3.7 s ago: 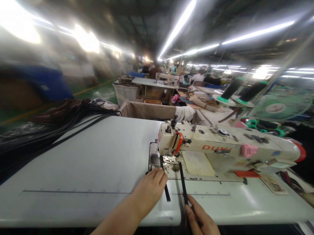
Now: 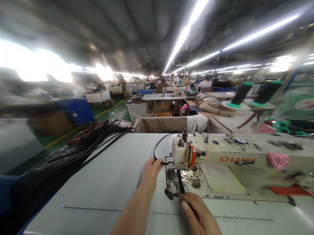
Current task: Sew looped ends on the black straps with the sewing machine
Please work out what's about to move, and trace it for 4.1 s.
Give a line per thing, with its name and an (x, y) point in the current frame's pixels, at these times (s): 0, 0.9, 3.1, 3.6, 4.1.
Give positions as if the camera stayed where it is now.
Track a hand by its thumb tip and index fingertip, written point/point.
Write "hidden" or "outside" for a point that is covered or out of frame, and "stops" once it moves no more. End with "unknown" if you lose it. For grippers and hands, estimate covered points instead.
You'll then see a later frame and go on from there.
black strap: (158, 144) (137, 167) hidden hidden hidden
black strap: (181, 183) (180, 183) hidden (179, 182) (184, 195)
small metal thread snips: (181, 197) (158, 191) hidden hidden (191, 220)
left hand: (162, 157)/(161, 161) (144, 195)/(141, 192) (45, 193)/(48, 186) (179, 203)/(180, 184) (185, 210)/(183, 186)
right hand: (181, 202)/(177, 203) (159, 185)/(157, 200) unknown

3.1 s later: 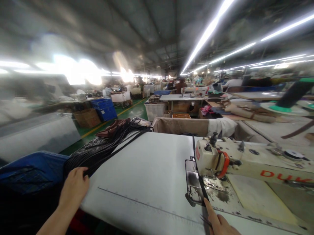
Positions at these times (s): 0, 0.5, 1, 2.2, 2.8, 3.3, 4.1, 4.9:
black strap: hidden (204, 190) (210, 205) (204, 198) (202, 183) (203, 184) hidden (169, 148)
left hand: (86, 173)/(87, 168) (202, 212)/(203, 192) (210, 222)/(207, 195) (213, 224)/(208, 199) (203, 207)/(205, 191) (199, 199)/(202, 186) (197, 172)/(203, 173) (189, 181)/(192, 182)

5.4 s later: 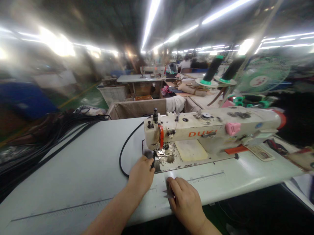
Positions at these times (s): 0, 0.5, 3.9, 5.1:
black strap: (123, 148) (161, 177) (160, 190) (168, 186)
small metal thread snips: (169, 192) (183, 191) (279, 226) hidden
left hand: (152, 167)/(154, 162) (158, 179)/(161, 164) (154, 179)/(160, 171) (159, 175)/(164, 167)
right hand: (176, 192)/(167, 180) (180, 185)/(174, 182) (266, 209)/(255, 210) unknown

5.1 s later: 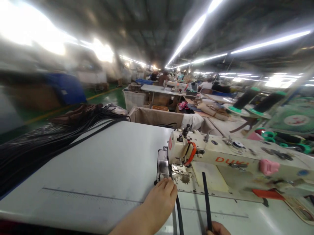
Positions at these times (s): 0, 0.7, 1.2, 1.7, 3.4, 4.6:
black strap: (179, 209) (176, 198) (171, 174) (170, 170) hidden (137, 148)
black strap: hidden hidden (191, 201) (189, 202) (173, 187) (172, 175)
small metal thread snips: hidden hidden (203, 227) (201, 228) (180, 216) (153, 179)
left hand: (171, 193)/(176, 185) (171, 192)/(176, 186) (169, 190)/(175, 186) (167, 184)/(174, 181) (167, 152)/(168, 152) (139, 175)/(136, 174)

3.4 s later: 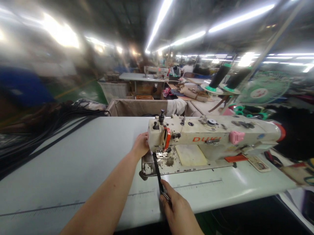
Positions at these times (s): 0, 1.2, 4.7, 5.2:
black strap: (158, 172) (155, 162) (156, 165) (156, 167)
small metal thread snips: (166, 196) (136, 170) hidden hidden
left hand: (151, 140)/(152, 141) (119, 171)/(118, 169) (155, 184)/(159, 166) (157, 185)/(159, 166)
right hand: (163, 195)/(159, 179) (136, 163)/(133, 177) unknown

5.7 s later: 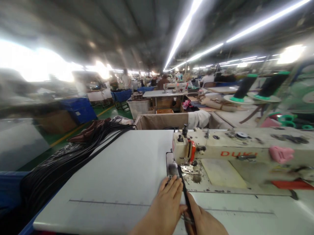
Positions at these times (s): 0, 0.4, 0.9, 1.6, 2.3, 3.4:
black strap: (184, 187) (182, 181) (180, 170) (179, 169) (160, 142) (164, 150)
small metal thread snips: (188, 219) (200, 211) (202, 212) stops
left hand: (184, 202)/(185, 183) (186, 206)/(184, 184) (182, 192)/(182, 177) (178, 185)/(181, 174) (175, 163)/(178, 160) (176, 181)/(178, 178)
right hand: (195, 216)/(186, 192) (197, 208)/(190, 198) (197, 207)/(191, 203) (196, 206)/(191, 205) (197, 207)/(192, 209) (198, 208)/(193, 210)

